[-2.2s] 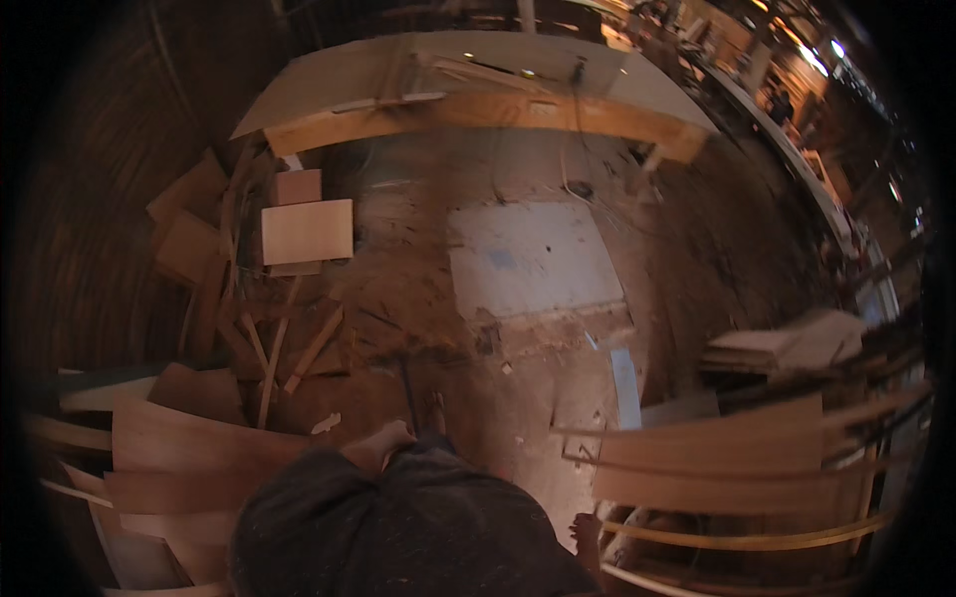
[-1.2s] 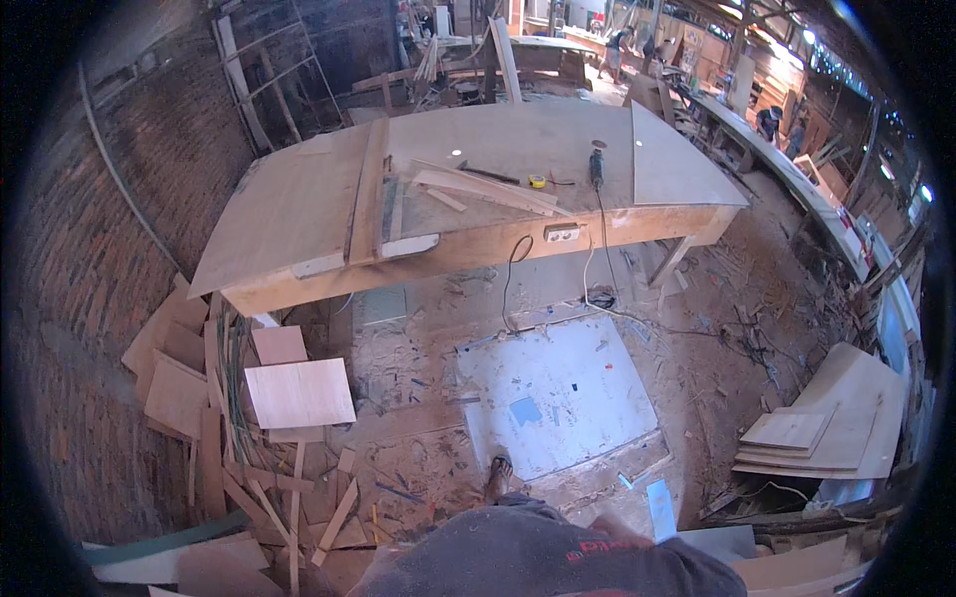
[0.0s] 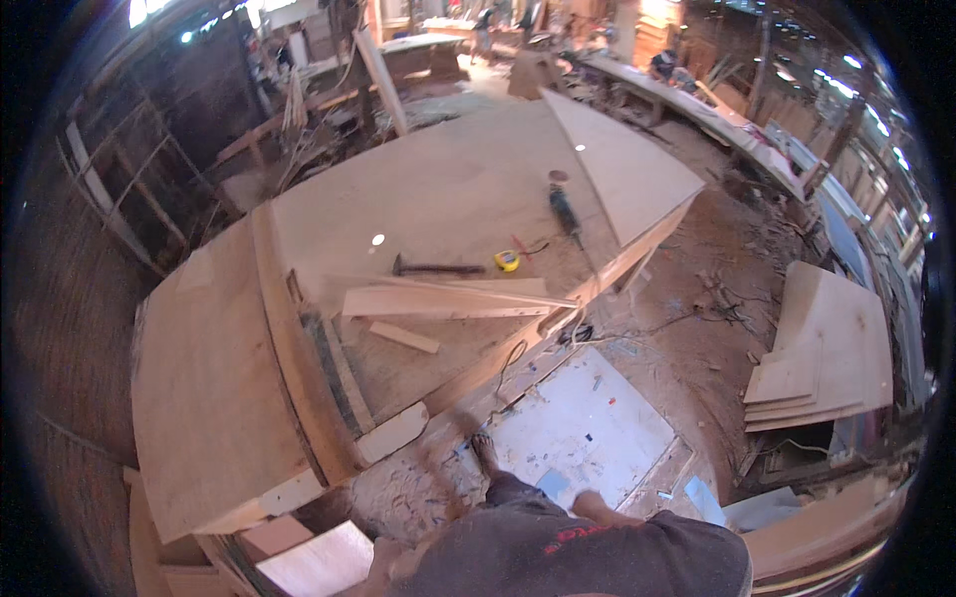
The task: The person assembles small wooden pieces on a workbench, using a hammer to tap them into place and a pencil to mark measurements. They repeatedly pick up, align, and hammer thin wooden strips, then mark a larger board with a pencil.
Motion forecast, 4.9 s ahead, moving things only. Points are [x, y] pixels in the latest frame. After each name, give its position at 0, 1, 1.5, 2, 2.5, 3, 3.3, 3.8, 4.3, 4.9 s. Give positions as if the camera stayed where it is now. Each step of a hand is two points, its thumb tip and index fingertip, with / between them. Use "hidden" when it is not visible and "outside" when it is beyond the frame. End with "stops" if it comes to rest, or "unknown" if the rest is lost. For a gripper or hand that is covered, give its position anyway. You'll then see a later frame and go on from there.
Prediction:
thin wooden strip: [463, 290] [401, 290] [354, 372] [278, 404] [297, 413] [361, 377] [353, 353] [306, 393] [331, 342] [314, 341]
left hand: [408, 541]/[407, 541] [413, 547]/[413, 554] [346, 383]/[321, 363] [309, 379]/[305, 392] [336, 396]/[338, 396] [379, 403]/[390, 392] [343, 403]/[340, 376] [285, 385]/[280, 379] [272, 495]/[263, 507] [303, 504]/[315, 508]
right hand: [568, 510]/[576, 506] [456, 304]/[460, 303] [424, 357]/[435, 348] [460, 349]/[476, 352] [569, 509]/[579, 513] [394, 377]/[383, 386] [366, 354]/[360, 363] [334, 411]/[332, 394] [337, 350]/[342, 336] [317, 341]/[326, 333]

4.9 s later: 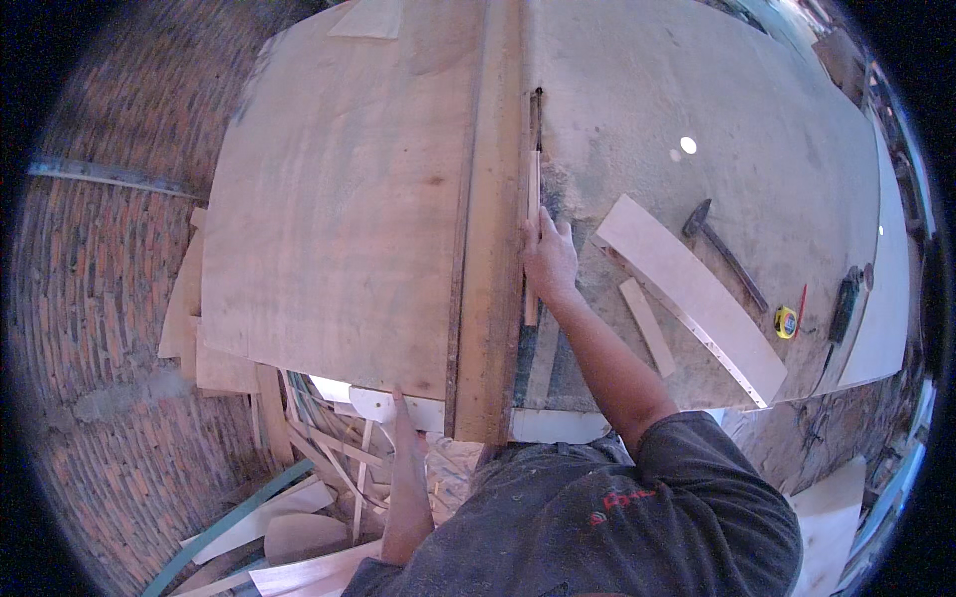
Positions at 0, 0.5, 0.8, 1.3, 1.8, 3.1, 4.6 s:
thin wooden strip: [532, 239] [530, 236] [530, 232] [534, 259] [524, 341] [511, 333] [529, 240]
left hand: [393, 389]/[402, 387] [396, 391]/[404, 390] [392, 393]/[399, 393] [377, 348]/[365, 341] [454, 289]/[453, 280] [434, 290]/[441, 282] [397, 390]/[403, 388]
right hand: [530, 225]/[545, 213] [533, 224]/[536, 215] [534, 218]/[534, 218] [532, 259]/[527, 240] [532, 357]/[522, 325] [527, 351]/[512, 322] [532, 214]/[536, 203]

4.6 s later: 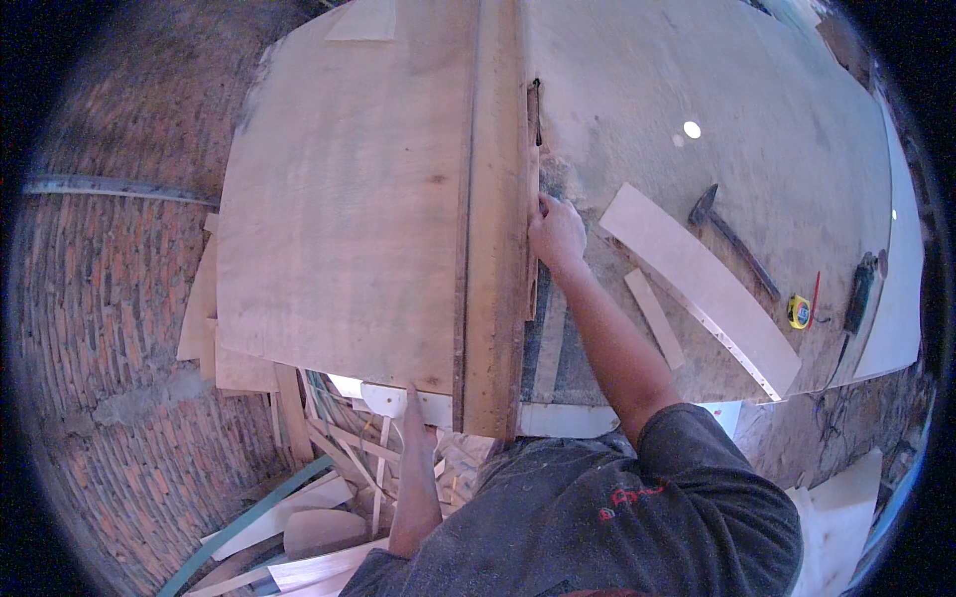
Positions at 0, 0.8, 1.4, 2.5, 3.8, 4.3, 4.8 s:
thin wooden strip: [533, 233] [533, 220] [534, 220] [544, 237] [565, 304] [554, 283] [536, 227]
left hand: [409, 386]/[415, 383] [404, 394]/[416, 391] [410, 393]/[417, 391] [428, 378]/[431, 371] [424, 381]/[430, 373] [421, 380]/[424, 377] [416, 383]/[418, 382]
right hand: [536, 207]/[540, 195] [535, 193]/[537, 184] [537, 193]/[537, 181] [547, 205]/[551, 191] [607, 365]/[611, 338] [549, 264]/[567, 240] [537, 200]/[542, 192]

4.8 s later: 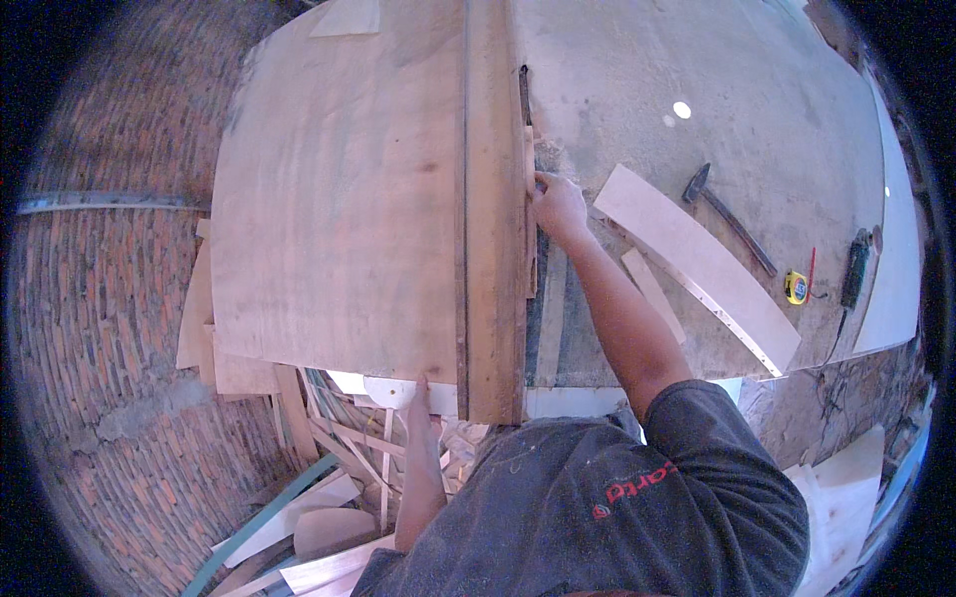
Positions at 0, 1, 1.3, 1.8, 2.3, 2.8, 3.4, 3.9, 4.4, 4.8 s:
hammer: [733, 221] [733, 221] [733, 221] [733, 221] [733, 221] [733, 221] [733, 221] [733, 221] [733, 221] [729, 200]
left hand: [418, 374]/[419, 374] [415, 381]/[424, 377] [416, 381]/[428, 378] [413, 380]/[426, 379] [416, 380]/[426, 377] [415, 380]/[427, 379] [421, 379]/[427, 375] [422, 376]/[430, 372] [422, 372]/[426, 369] [470, 361]/[400, 352]
right hand: [530, 185]/[535, 177] [533, 188]/[533, 174] [533, 185]/[535, 172] [532, 183]/[533, 171] [532, 182]/[533, 170] [534, 181]/[534, 170] [533, 181]/[536, 170] [532, 177]/[536, 167] [592, 199]/[605, 185] [726, 209]/[738, 191]

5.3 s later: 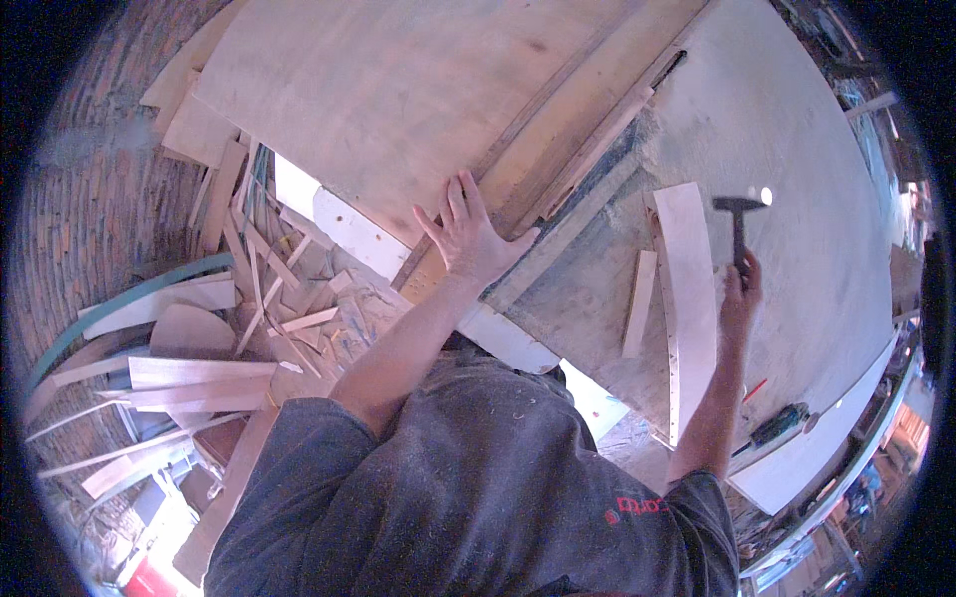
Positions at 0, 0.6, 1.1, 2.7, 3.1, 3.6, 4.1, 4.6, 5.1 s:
hammer: [739, 245] [569, 207] [548, 239] [557, 214] [661, 118] [705, 39] [718, 27] [728, 61] [748, 155]
right hand: [727, 263]/[738, 247] [582, 239]/[577, 203] [574, 265]/[561, 235] [585, 248]/[578, 220] [655, 163]/[661, 135] [706, 72]/[714, 48] [704, 65]/[716, 42] [719, 87]/[728, 73] [579, 170]/[596, 161]

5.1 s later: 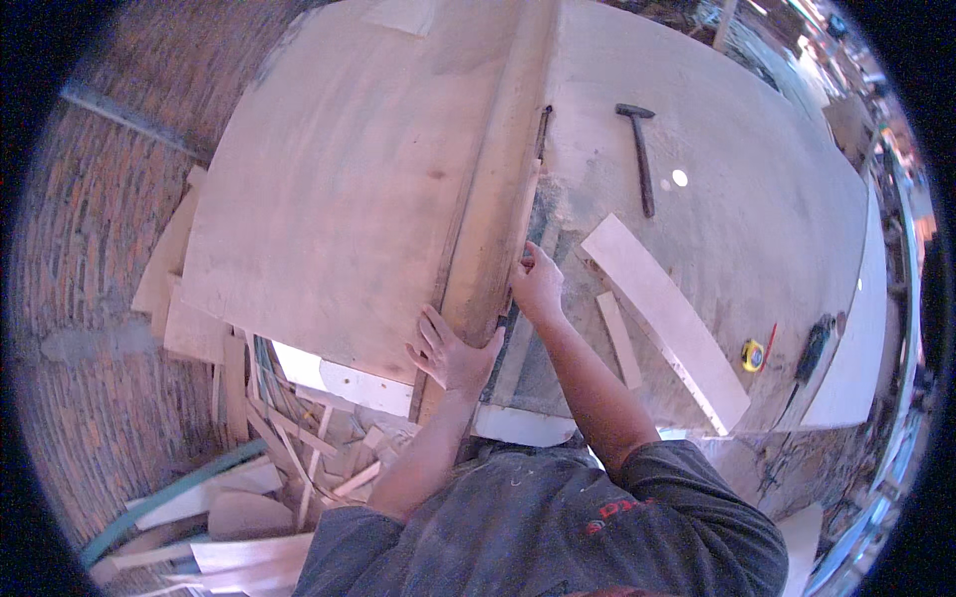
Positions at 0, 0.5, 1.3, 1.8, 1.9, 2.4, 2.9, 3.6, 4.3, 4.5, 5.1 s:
thin wooden strip: [521, 239] [521, 247] [466, 406] [526, 402] [520, 397] [485, 385] [470, 363] [448, 361] [505, 371] [564, 334] [672, 326]
wide wooden board: [671, 316] [671, 316] [671, 316] [671, 316] [673, 322] [670, 312] [669, 333] [678, 368] [705, 364] stops
left hand: [497, 333]/[423, 308] [463, 357]/[418, 314] [432, 354]/[418, 326] [453, 341]/[439, 327] [445, 345]/[430, 333] [396, 366]/[378, 361] [385, 342]/[368, 334] [362, 325]/[347, 314] [455, 324]/[436, 307] [484, 327]/[454, 296] [464, 366]/[449, 342]
right hand: [517, 260]/[529, 244] [523, 265]/[529, 270] [496, 426]/[499, 423] [635, 401]/[650, 380] [670, 387]/[693, 361] [679, 385]/[709, 338] [680, 386]/[696, 371] [674, 396]/[681, 396] [557, 415]/[561, 395] [575, 387]/[584, 374] [611, 362]/[630, 348]

